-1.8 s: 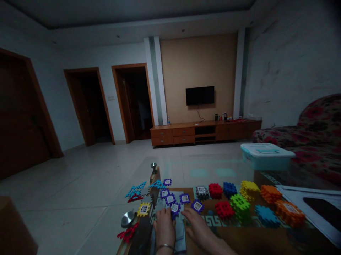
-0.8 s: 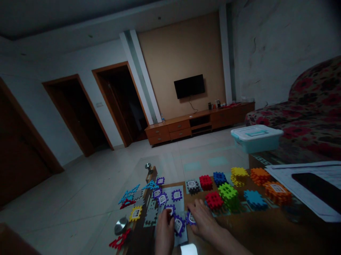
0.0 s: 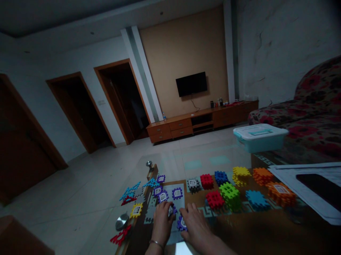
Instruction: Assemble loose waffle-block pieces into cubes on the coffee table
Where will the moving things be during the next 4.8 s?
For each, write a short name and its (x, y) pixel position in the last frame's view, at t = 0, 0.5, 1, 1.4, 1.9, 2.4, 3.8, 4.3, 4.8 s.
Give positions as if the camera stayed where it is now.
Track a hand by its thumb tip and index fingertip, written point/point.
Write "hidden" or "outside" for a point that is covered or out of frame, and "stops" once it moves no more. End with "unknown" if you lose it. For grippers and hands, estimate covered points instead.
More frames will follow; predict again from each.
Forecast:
purple window tile: (177, 193) (177, 193) (177, 193) (175, 195) (178, 196) (183, 217) hidden hidden hidden
purple window tile: (163, 196) (163, 196) (164, 195) (167, 203) (168, 206) (169, 205) hidden hidden hidden
purple window tile: (158, 191) (158, 191) (158, 191) (158, 191) (158, 191) (158, 191) (158, 191) (174, 209) (174, 208)
purple window tile: (161, 178) (161, 178) (161, 178) (161, 178) (161, 178) (161, 178) (158, 183) (170, 199) (171, 190)
light blue triangular waffle piece: (153, 184) (153, 184) (153, 184) (153, 184) (153, 184) (153, 184) (153, 184) (160, 204) (159, 203)
left hand: (169, 216)/(172, 203) (181, 214)/(177, 203) (167, 205)/(167, 196) (165, 212)/(167, 205) (166, 210)/(165, 205) (169, 206)/(167, 205) unknown
right hand: (186, 234)/(180, 215) (199, 214)/(189, 195) (189, 203)/(179, 197) (178, 195)/(173, 194) (179, 204)/(176, 193) (185, 217)/(179, 204) (157, 191)/(154, 179) (174, 203)/(164, 201) (173, 189)/(170, 186)

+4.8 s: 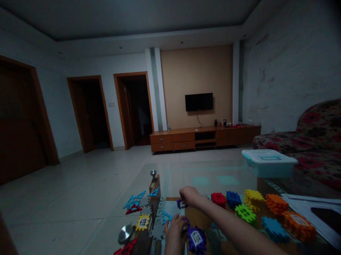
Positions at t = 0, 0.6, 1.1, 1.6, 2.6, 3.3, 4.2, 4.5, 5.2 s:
purple waffle tile stack: (197, 240) (197, 240) (199, 234) (197, 231) (202, 226) (209, 222) (211, 225) stops
purple window tile: (182, 203) (195, 231) hidden hidden hidden hidden hidden hidden hidden
gray square waffle tile: (158, 231) (158, 231) (158, 231) (158, 231) (158, 231) (158, 231) (158, 231) (155, 231) (169, 223)
left hand: (181, 238)/(190, 225) (180, 228)/(179, 214) (200, 232)/(199, 222) (196, 245)/(190, 215) (200, 240)/(195, 215) (209, 238)/(199, 208) (142, 237)/(146, 224) (138, 223)/(143, 213) (148, 206)/(152, 199)
right hand: (185, 203)/(181, 199) (200, 226)/(196, 222) (213, 228)/(208, 224) (211, 231)/(201, 217) (217, 235)/(206, 216) (228, 223)/(213, 206) (171, 233)/(161, 232) (157, 248)/(152, 229) (179, 237)/(172, 219)

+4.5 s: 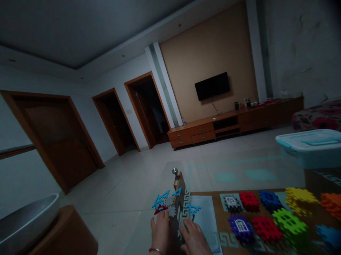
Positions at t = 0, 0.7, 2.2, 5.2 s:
gray square waffle tile: (182, 230) (195, 223) (207, 215) (212, 199)
left hand: (165, 222)/(169, 212) (172, 205)/(176, 198) unknown
right hand: (186, 247)/(179, 228) (207, 237)/(197, 219) (214, 237)/(204, 219) (195, 254)/outside

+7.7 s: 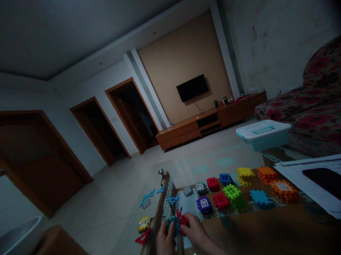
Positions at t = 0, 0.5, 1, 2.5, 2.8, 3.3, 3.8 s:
light blue square waffle tile: (172, 225) (176, 228) (190, 230) (255, 195) (258, 197) (261, 199) (261, 199)
red triangular waffle piece: (182, 219) (188, 229) (182, 221) (182, 221) (183, 223) (166, 228) (151, 233)
left hand: (174, 221)/(172, 224) (178, 229)/(175, 232) (189, 237)/(189, 233) (193, 232)/(196, 231) (194, 241)/(193, 226) (160, 237)/(162, 223) (144, 208)/(150, 201)
right hand: (182, 230)/(181, 227) (189, 233)/(184, 225) (191, 241)/(189, 232) (268, 209)/(245, 192) (233, 208)/(219, 199) (181, 241)/(172, 229) (176, 229)/(173, 232)

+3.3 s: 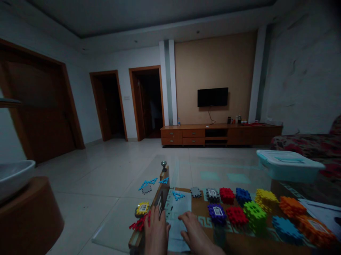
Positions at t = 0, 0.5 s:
red triangular waffle piece: (171, 218) (152, 217)
left hand: (162, 224)/(164, 212) (146, 189)/(152, 185)
right hand: (187, 237)/(177, 222) (180, 223)/(175, 225)

